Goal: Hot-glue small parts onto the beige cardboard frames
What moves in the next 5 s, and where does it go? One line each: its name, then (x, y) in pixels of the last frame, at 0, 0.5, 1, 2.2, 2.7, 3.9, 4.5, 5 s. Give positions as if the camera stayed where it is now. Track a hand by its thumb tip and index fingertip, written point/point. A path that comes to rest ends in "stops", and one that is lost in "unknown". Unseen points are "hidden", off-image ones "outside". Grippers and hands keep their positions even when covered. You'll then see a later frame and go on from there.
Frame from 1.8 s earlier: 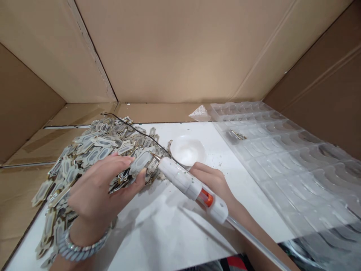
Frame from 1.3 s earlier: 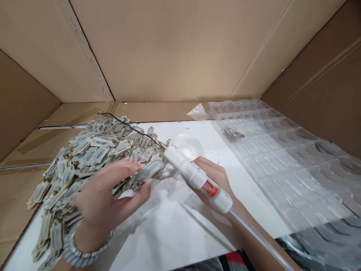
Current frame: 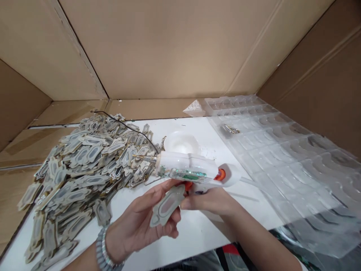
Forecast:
white hot glue gun: (193, 170) (200, 167) hidden (188, 184) (188, 184) (195, 164) (241, 160) (222, 161)
beige cardboard frame: (168, 204) (165, 201) (113, 169) (118, 175) (118, 175) (113, 151) stops
left hand: (161, 189)/(176, 186) (156, 203)/(172, 180) (130, 171)/(110, 161) (128, 172)/(117, 168) (130, 171)/(117, 167) (122, 148)/(109, 141) (123, 150)/(103, 136) (126, 153)/(106, 135)
right hand: (179, 208)/(171, 201) (182, 194)/(179, 189) unknown

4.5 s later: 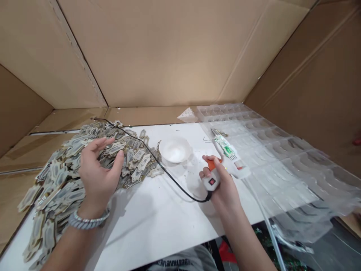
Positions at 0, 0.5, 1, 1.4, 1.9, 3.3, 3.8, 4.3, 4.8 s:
white hot glue gun: (226, 160) (212, 162) stops
beige cardboard frame: (113, 150) (114, 152) (118, 155) (127, 156) (126, 158) (128, 157) (127, 158) (125, 164) (135, 168)
beige cardboard frame: (220, 133) (220, 133) (220, 133) (217, 132) hidden (219, 129) (225, 130) (184, 202) (172, 215)
left hand: (122, 152)/(105, 140) (124, 154)/(108, 138) (129, 160)/(112, 140) (131, 160)/(120, 145) (131, 160)/(120, 144) (132, 161)/(121, 143) (131, 158)/(122, 143) (132, 163)/(127, 153) (139, 166)/(141, 163)
right hand: (213, 158)/(209, 160) (211, 164)/(212, 162) (235, 153)/(231, 147) (215, 129)/(217, 126) unknown

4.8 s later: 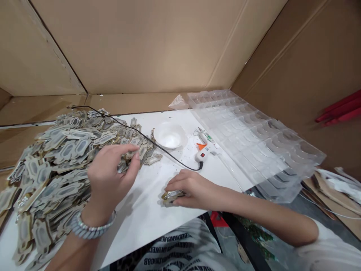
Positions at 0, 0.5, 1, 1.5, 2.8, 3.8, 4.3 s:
beige cardboard frame: (131, 156) hidden hidden hidden (154, 195) (161, 200) (161, 200)
beige cardboard frame: hidden hidden (175, 202) (175, 201) (169, 192) stops
beige cardboard frame: (171, 197) (169, 189) (171, 186) (172, 185) (176, 178) (180, 175) (182, 178)
left hand: (135, 154)/(138, 149) (160, 203)/(165, 195) (161, 207)/(166, 204) (169, 208)/(170, 201) (168, 220)/(174, 202) (100, 233)/(104, 223) (103, 231)/(104, 225)
right hand: (172, 203)/(165, 199) (171, 195)/(168, 189) (185, 184)/(176, 181) (194, 187)/(189, 180) (192, 186)/(184, 180) (184, 194)/(182, 178) (188, 192)/(185, 180)

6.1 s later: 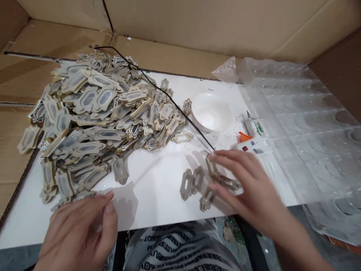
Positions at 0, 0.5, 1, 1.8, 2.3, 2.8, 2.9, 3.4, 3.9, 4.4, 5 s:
beige cardboard frame: (187, 184) (187, 184) (187, 184) (187, 184) (187, 184) (187, 184) (187, 184) (187, 180) (187, 176) (187, 183) (178, 174)
left hand: (112, 210)/(115, 205) (112, 206)/(117, 199) (113, 202)/(119, 198) (119, 200)/(120, 197) (118, 199)/(120, 196) (135, 198)/(137, 191) (156, 196)/(159, 186) (182, 189)/(191, 192) (177, 187)/(191, 186) (188, 190)/(196, 167) (175, 188)/(179, 179)
right hand: (209, 182)/(207, 160) (207, 114)/(203, 105) (209, 111)/(204, 109) (210, 106)/(203, 107) (209, 99)/(205, 106) (200, 150)/(198, 162) (198, 169)/(193, 182) (222, 186)/(208, 181) (234, 190)/(220, 186) (235, 190)/(222, 189) (214, 204)/(216, 219)

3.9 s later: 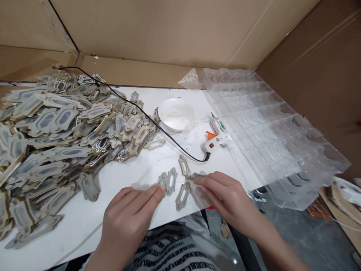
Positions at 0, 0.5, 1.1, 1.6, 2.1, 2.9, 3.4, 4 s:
beige cardboard frame: (162, 182) (163, 189) (152, 182) (154, 181) (154, 181) stops
left hand: (151, 195)/(164, 191) (164, 195)/(168, 172) (149, 196)/(152, 187) (151, 194)/(155, 181) (152, 200)/(156, 191) (152, 195)/(154, 183) (164, 218)/(170, 224) (166, 202)/(172, 207)
right hand: (202, 187)/(192, 186) (203, 186)/(195, 188) (183, 203)/(188, 218) (182, 204)/(189, 219) (184, 201)/(189, 216) (186, 204)/(191, 219) (178, 221)/(178, 224) (183, 200)/(177, 199)

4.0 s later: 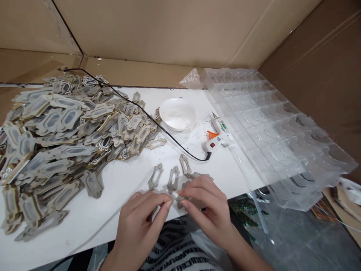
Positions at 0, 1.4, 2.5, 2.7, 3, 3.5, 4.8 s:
beige cardboard frame: (173, 178) (174, 176) (165, 173) stops
beige cardboard frame: (184, 194) (184, 194) (182, 189) (176, 185) stops
left hand: (167, 200)/(173, 204) (167, 199)/(174, 190) (174, 210)/(184, 205) (171, 205)/(181, 199) (166, 204)/(179, 195) (170, 200)/(176, 195) (178, 206)/(179, 213)
right hand: (183, 198)/(177, 196) (178, 183)/(175, 181) (181, 119)/(175, 114) (181, 115)/(175, 114) (182, 112)/(176, 112) (184, 105)/(176, 106) (188, 202)/(183, 205)

